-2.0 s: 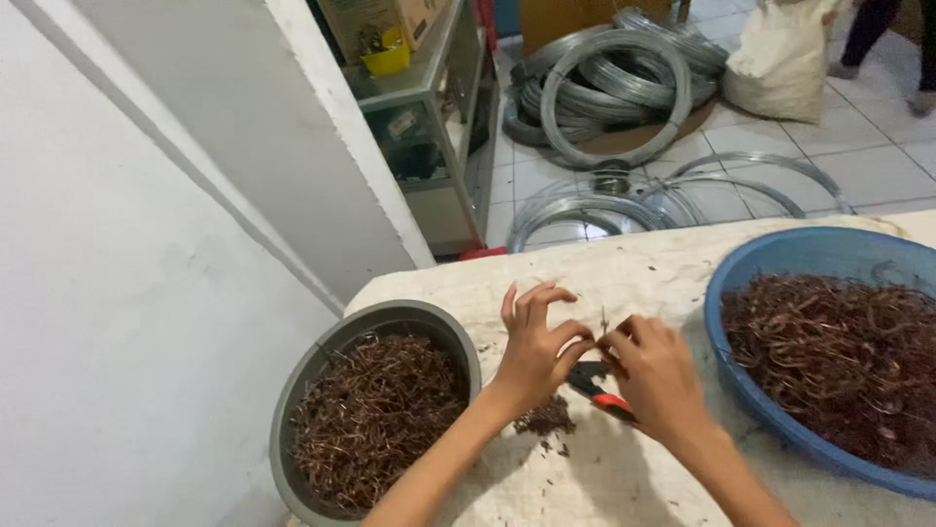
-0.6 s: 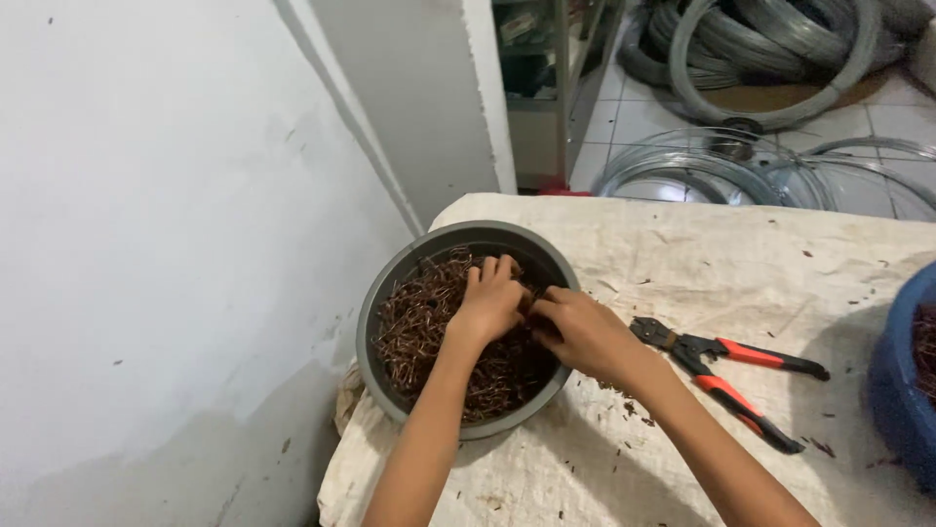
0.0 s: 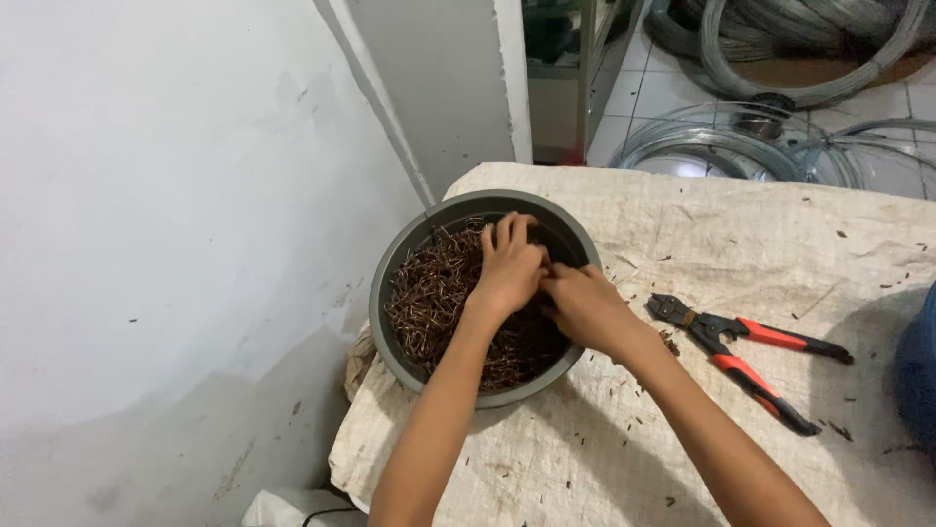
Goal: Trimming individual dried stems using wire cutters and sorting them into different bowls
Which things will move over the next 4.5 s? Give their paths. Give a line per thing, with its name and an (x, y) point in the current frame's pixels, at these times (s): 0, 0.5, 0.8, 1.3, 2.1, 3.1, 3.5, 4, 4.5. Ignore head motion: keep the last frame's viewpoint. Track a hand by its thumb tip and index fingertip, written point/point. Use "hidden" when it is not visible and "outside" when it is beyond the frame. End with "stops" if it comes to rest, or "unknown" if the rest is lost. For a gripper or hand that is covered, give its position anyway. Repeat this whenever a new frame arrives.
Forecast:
thin brown dried stem: hidden (590, 276) (651, 291) (709, 321) (719, 320) (744, 317) (753, 314) (752, 314) (739, 311)
left hand: (542, 274)/(540, 266) (585, 237)/(577, 232) (653, 305)/(638, 279) (702, 302)/(695, 291) (710, 300)/(690, 297) (723, 337)/(721, 318) (731, 347)/(727, 327) (735, 339)/(728, 329) (722, 329)/(711, 324)
right hand: (557, 315)/(546, 295) (591, 276)/(586, 272) (662, 303)/(652, 310) (726, 330)/(726, 317) (732, 327)/(726, 321) (752, 313)/(749, 318) (754, 309)/(755, 321) (759, 314)/(763, 326) (750, 313)/(747, 317)

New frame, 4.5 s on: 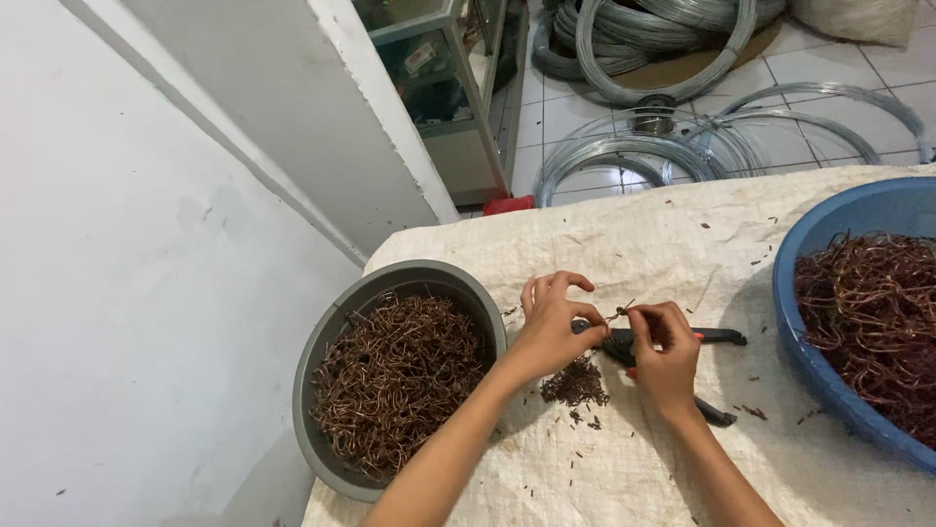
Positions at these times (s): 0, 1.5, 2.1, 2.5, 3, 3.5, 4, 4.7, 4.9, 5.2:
black and orange wire cutters: (626, 346) (635, 324) (676, 306) (650, 297) (651, 292) (650, 300) (649, 298) (628, 333) stops
thin brown dried stem: (620, 312) (588, 275) (597, 271) (591, 273) (597, 270) (592, 278) (578, 275) (628, 306) (647, 311) hidden
left hand: (608, 335)/(599, 332) (582, 298)/(576, 301) (593, 293)/(587, 295) (592, 290)/(584, 298) (588, 290)/(580, 299) (591, 291)/(583, 302) (581, 287)/(573, 293) (622, 316)/(611, 311) (645, 315)/(634, 307) (734, 341)/(769, 302)
right hand: (631, 310)/(631, 314) (663, 363)/(679, 383) (675, 352)/(688, 322) (660, 333)/(681, 291) (659, 335)/(677, 300) (665, 336)/(680, 311) (668, 337)/(689, 303) (638, 308)/(636, 300) (671, 324)/(674, 318) (855, 323)/(881, 305)

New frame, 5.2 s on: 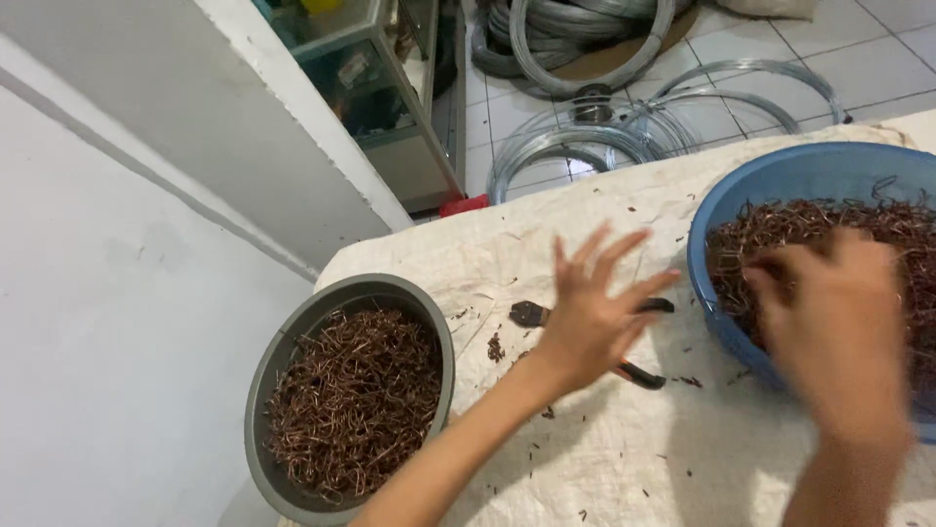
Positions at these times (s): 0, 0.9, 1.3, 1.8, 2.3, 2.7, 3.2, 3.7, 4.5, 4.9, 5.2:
thin brown dried stem: hidden hidden hidden hidden hidden (398, 362) (512, 304) (565, 295) (543, 295) stops
left hand: (658, 312)/(681, 271) (438, 293)/(427, 290) (399, 358)/(399, 342) (383, 353)/(392, 345) (400, 367)/(391, 349) (396, 360)/(392, 351) (494, 337)/(486, 305) (555, 327)/(541, 311) (541, 316)/(535, 311) (538, 320)/(536, 312) (536, 324)/(533, 318)
right hand: (762, 282)/(783, 262) (526, 337)/(548, 322) (424, 358)/(406, 339) (424, 358)/(409, 337) (404, 353)/(406, 339) (384, 351)/(396, 352) (515, 310)/(517, 318) (563, 305)/(560, 315) (546, 305)/(547, 289) stops

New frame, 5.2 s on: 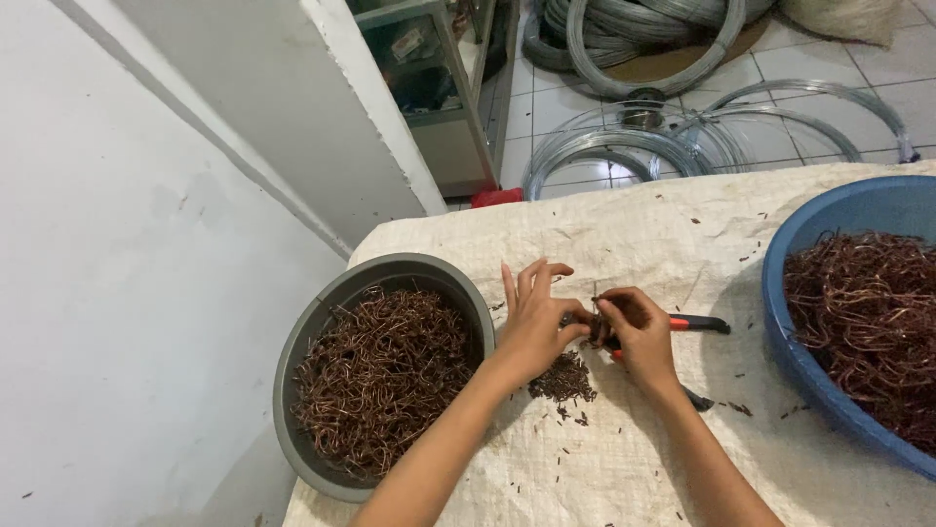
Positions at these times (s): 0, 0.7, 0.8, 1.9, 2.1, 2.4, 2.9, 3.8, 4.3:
black and orange wire cutters: (622, 329) (619, 332) (619, 329) (614, 336) (614, 336) (614, 336) (619, 334) (619, 282) (647, 281)
thin brown dried stem: (597, 307) (591, 298) (594, 299) (598, 312) (598, 312) (597, 319) (594, 321) (604, 300) (594, 280)
left hand: (587, 331)/(584, 324) (588, 319)/(581, 317) (592, 323)/(581, 315) (591, 343)/(581, 331) (589, 345)/(584, 337) (593, 351)/(585, 339) (595, 350)/(586, 343) (609, 323)/(595, 316) (602, 310)/(588, 302)
right hand: (598, 306)/(601, 301) (625, 367)/(650, 307) (625, 365)/(651, 308) (599, 311)/(602, 304) (599, 315)/(600, 307) (601, 321)/(604, 314) (628, 372)/(641, 313) (648, 327)/(655, 329) (646, 335)/(655, 334)

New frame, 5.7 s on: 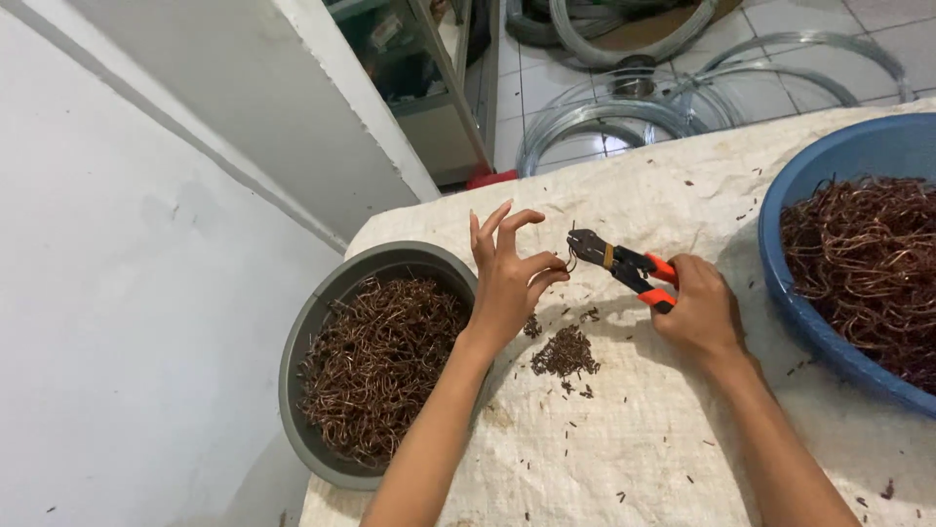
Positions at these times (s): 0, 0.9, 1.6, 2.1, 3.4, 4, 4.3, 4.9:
black and orange wire cutters: (632, 268) (625, 289) (614, 296) stops
left hand: (575, 273)/(558, 268) (569, 277)/(555, 274) (715, 248)/(722, 194) (841, 282)/(849, 232) (413, 312)/(405, 294) (402, 315)/(402, 307) (401, 306)/(406, 296) (534, 329)/(523, 316)
right hand: (655, 302)/(666, 273) (630, 330)/(675, 274) (750, 269)/(756, 241) (905, 255)/outside (432, 317)/(422, 312) (427, 298)/(420, 295) (426, 294)/(422, 292) (557, 304)/(539, 306)

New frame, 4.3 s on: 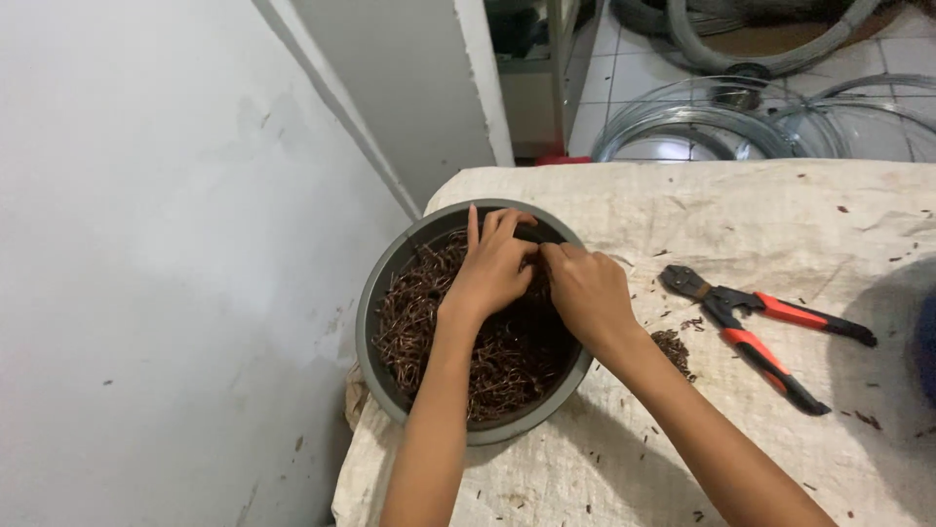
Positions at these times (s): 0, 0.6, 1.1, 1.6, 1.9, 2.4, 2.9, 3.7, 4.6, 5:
thin brown dried stem: hidden (679, 312) (701, 302) (724, 292) (723, 296) (726, 294) (747, 289) (739, 275) (736, 322) (742, 326)
left hand: (526, 269)/(532, 261) (692, 334)/(672, 317) (734, 314)/(706, 293) (733, 301)/(698, 290) (730, 299)/(697, 292) (733, 278)/(705, 262) (733, 323)/(727, 289) (728, 302)/(716, 309) (740, 341)/(739, 321) (739, 340)/(729, 330)
right hand: (557, 264)/(552, 261) (693, 313)/(666, 309) (694, 322)/(684, 295) (706, 321)/(702, 314) (728, 311)/(713, 321) (742, 298)/(740, 297) (765, 288)/(753, 291) (756, 289)/(749, 282) (766, 353)/(760, 317) (760, 338)/(754, 321)

